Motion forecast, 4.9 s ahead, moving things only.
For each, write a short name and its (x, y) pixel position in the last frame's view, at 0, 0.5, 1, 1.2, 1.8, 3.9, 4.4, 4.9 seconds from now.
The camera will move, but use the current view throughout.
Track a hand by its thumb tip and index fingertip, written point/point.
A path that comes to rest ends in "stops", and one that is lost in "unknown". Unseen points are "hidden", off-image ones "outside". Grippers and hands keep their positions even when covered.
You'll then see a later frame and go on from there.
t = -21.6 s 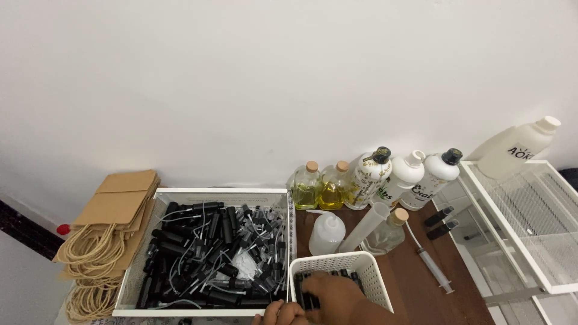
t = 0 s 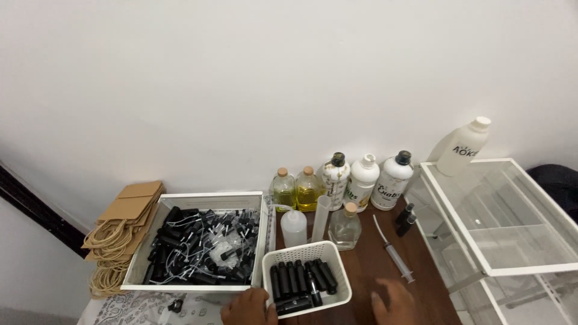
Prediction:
small black bottle: hidden hidden (166, 231) (169, 233) (303, 273) (305, 277) hidden hidden
small black bottle: hidden hidden hidden hidden hidden (188, 235) (333, 290) (319, 285)
left hand: (273, 309)/(268, 302) (188, 271)/(187, 271) (168, 243)/(183, 237) (173, 248)/(180, 245) (314, 278)/(305, 260) (191, 232)/(188, 235) (333, 296)/(331, 281) (326, 289)/(324, 281)

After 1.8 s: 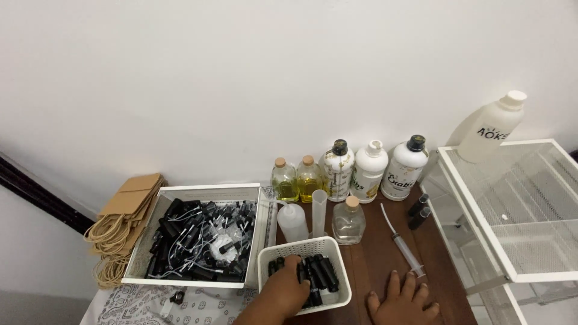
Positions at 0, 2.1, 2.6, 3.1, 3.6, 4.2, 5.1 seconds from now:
small black bottle: hidden (187, 231) (332, 291) (319, 285) (324, 301) (324, 301) hidden
small black bottle: hidden hidden hidden hidden hidden (187, 237) (327, 298)
left hand: (306, 283)/(299, 261) (185, 230)/(184, 232) (325, 303)/(325, 285) (320, 295)/(319, 285) (163, 239)/(171, 232) (190, 231)/(182, 227) (315, 293)/(317, 283)
right hand: (370, 293)/(396, 273) (367, 289)/(389, 271) (370, 297)/(395, 275) (371, 297)/(396, 276) (364, 288)/(385, 269) (371, 296)/(395, 274) (370, 298)/(396, 276)

